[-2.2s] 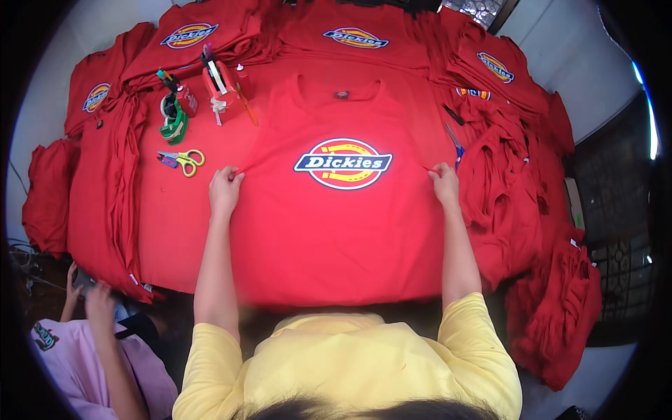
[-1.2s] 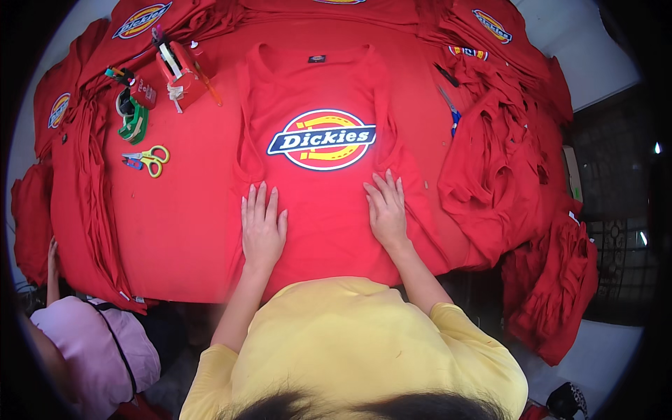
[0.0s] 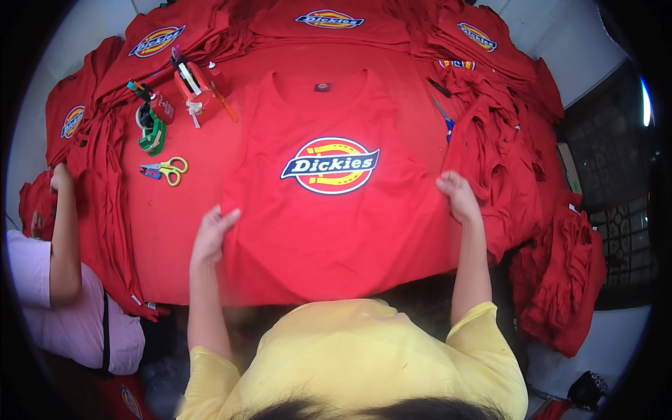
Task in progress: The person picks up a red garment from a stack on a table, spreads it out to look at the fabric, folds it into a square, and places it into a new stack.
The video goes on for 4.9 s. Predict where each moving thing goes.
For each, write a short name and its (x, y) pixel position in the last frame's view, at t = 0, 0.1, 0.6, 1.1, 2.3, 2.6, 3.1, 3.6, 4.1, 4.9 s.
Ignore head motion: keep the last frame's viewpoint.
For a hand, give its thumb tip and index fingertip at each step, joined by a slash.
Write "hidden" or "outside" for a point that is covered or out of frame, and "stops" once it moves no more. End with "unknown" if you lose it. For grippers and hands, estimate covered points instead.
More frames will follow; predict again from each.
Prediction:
red Dickies tank top: (331, 194) (331, 196) (335, 193) (338, 188) (405, 27) (344, 162) (340, 173) (343, 180) (347, 177) (339, 158)
left hand: (226, 201)/(235, 197) (218, 185)/(223, 180) (344, 270)/(345, 238) (359, 267)/(354, 251) unknown
right hand: (440, 178)/(441, 177) (443, 158)/(444, 158) (401, 270)/(402, 259) (374, 269)/(367, 264) (624, 118)/(620, 110) (484, 236)/(479, 231) (367, 229)/(361, 208) (364, 222)/(359, 202) (367, 199)/(361, 180) (358, 110)/(362, 113)

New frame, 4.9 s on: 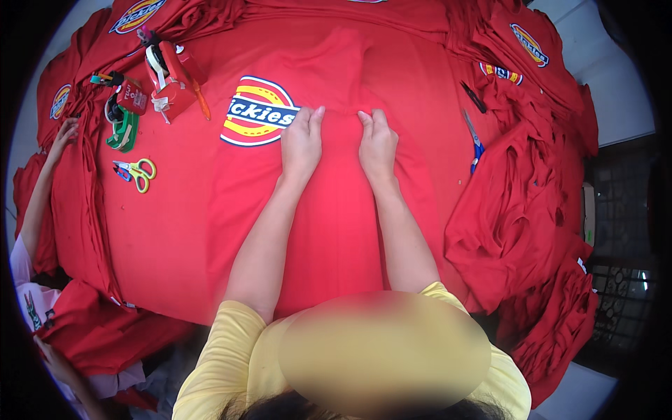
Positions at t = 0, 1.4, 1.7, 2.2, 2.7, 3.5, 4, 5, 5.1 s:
red Dickies tank top: (328, 178) (326, 200) (330, 202) (310, 216) (319, 235) (313, 198) (310, 176) (333, 231) (333, 233)
left hand: (320, 109)/(317, 122) (368, 285)/(372, 261) (300, 255)/(296, 240) (261, 255)/(266, 237) (303, 293)/(297, 270) (296, 195)/(275, 149) (303, 140)/(290, 107) (333, 182)/(324, 148) (333, 182)/(324, 148)
right hand: (362, 114)/(368, 117) (423, 115)/(420, 100) (334, 243)/(325, 223) (334, 242)/(325, 222) (355, 288)/(349, 270) (309, 185)/(313, 152) (313, 126)/(310, 103) (415, 264)/(419, 258) (420, 265)/(423, 260)

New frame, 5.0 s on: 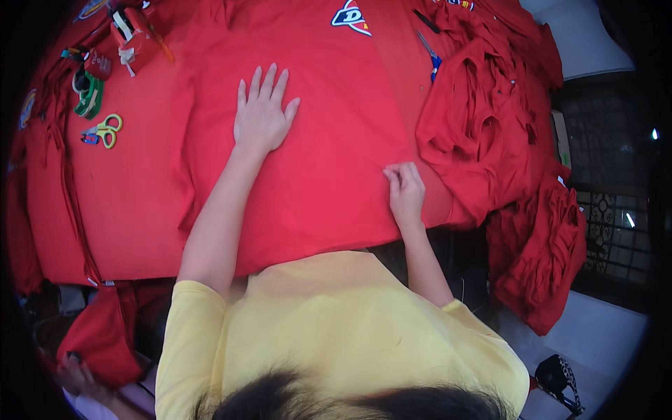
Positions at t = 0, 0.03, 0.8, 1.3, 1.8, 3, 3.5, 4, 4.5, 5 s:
red Dickies tank top: (299, 136) (299, 139) (263, 161) (271, 156) (249, 223) (282, 156) (272, 150) hidden (268, 46) (257, 149)
left hand: (294, 99)/(282, 69) (294, 98)/(282, 69) (274, 195)/(267, 165) (225, 151)/(214, 143) (217, 94)/(237, 55) (111, 149)/(121, 142) (143, 154)/(144, 149) unknown
right hand: (389, 172)/(393, 166) (395, 173)/(398, 169) (336, 241)/(343, 239) (293, 27)/(309, 13) (318, 127)/(315, 113) (440, 97)/(448, 82) (384, 87)/(385, 102) unknown

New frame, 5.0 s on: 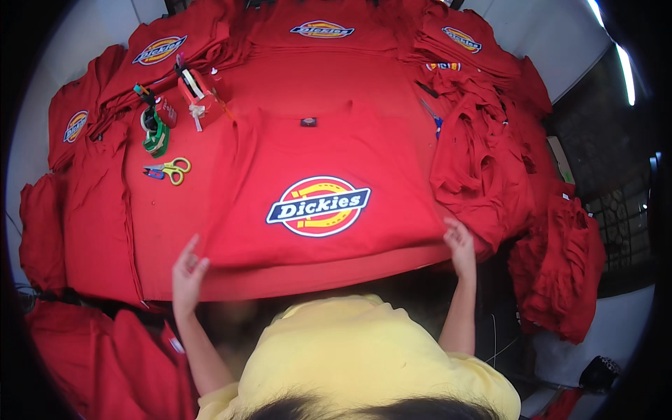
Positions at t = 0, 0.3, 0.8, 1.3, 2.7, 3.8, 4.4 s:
red Dickies tank top: (320, 191) (322, 195) (327, 215) (325, 214) (323, 209) (327, 206) (331, 207)
left hand: (204, 259)/(197, 241) (211, 255)/(210, 257) (222, 269)/(211, 264) (254, 135)/(250, 136) (295, 142)/(296, 134) (305, 153)/(303, 141) (328, 142)/(326, 134)
right hand: (445, 235)/(446, 220) (434, 225)/(434, 225) (449, 222)/(451, 215) (361, 116)/(360, 112) (311, 154)/(310, 146) (346, 137)/(332, 125) (335, 134)/(336, 131)

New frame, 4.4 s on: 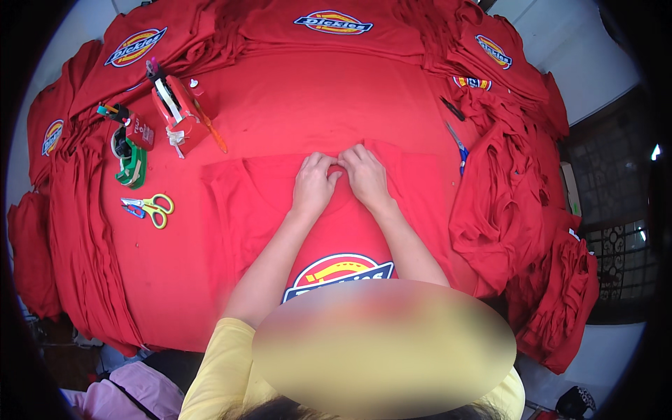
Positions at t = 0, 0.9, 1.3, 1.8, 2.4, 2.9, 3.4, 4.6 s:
red Dickies tank top: (334, 236) (328, 236) (331, 232) (333, 231) (328, 232) (328, 242) (346, 249) (495, 52)
black thread snips: (453, 108) (446, 105) (389, 138) (347, 176) (368, 150) (407, 104) stops
left hand: (336, 173)/(334, 163) (329, 163)/(327, 165) (331, 160)/(330, 160) (333, 158)/(328, 160) (320, 154)/(319, 156) (192, 341)/(196, 351) (158, 308)/(131, 289) (469, 97)/(458, 84)
right hand: (345, 163)/(346, 159) (449, 110)/(451, 104) (393, 135)/(388, 124) (348, 180)/(352, 171) (366, 154)/(369, 143) (429, 143)/(437, 133) (491, 257)/(504, 242) (559, 110)/(556, 105)

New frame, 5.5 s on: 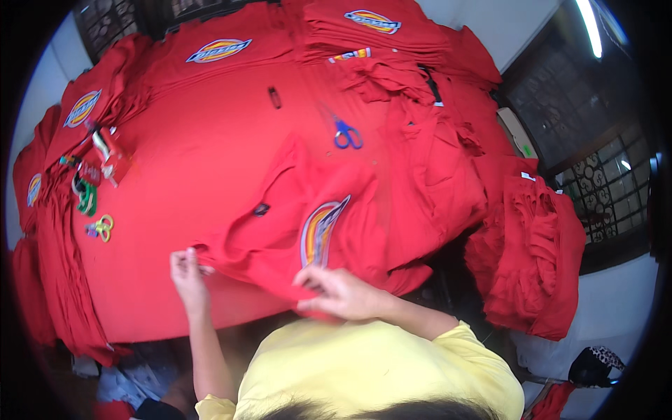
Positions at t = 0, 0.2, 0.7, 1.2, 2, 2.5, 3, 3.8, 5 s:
red Dickies tank top: (299, 231) (249, 271) (224, 344) (302, 345) (237, 323) (219, 236) (219, 229) (205, 259) (196, 258)
left hand: (189, 251)/(194, 256) (179, 274)/(177, 270) (132, 353)/(118, 340) (222, 375)/(230, 376) (144, 362)/(152, 342) (140, 198)/(150, 191) (138, 174)/(149, 171) (207, 249)/(215, 237) (194, 266)/(210, 236)
right hand: (304, 305)/(296, 286) (266, 224)/(266, 207) (300, 353)/(293, 349) (408, 272)/(368, 267) (391, 250)/(358, 248) (286, 131)/(263, 141) (282, 108)/(263, 122) (213, 263)/(211, 246) (198, 278)/(199, 249)

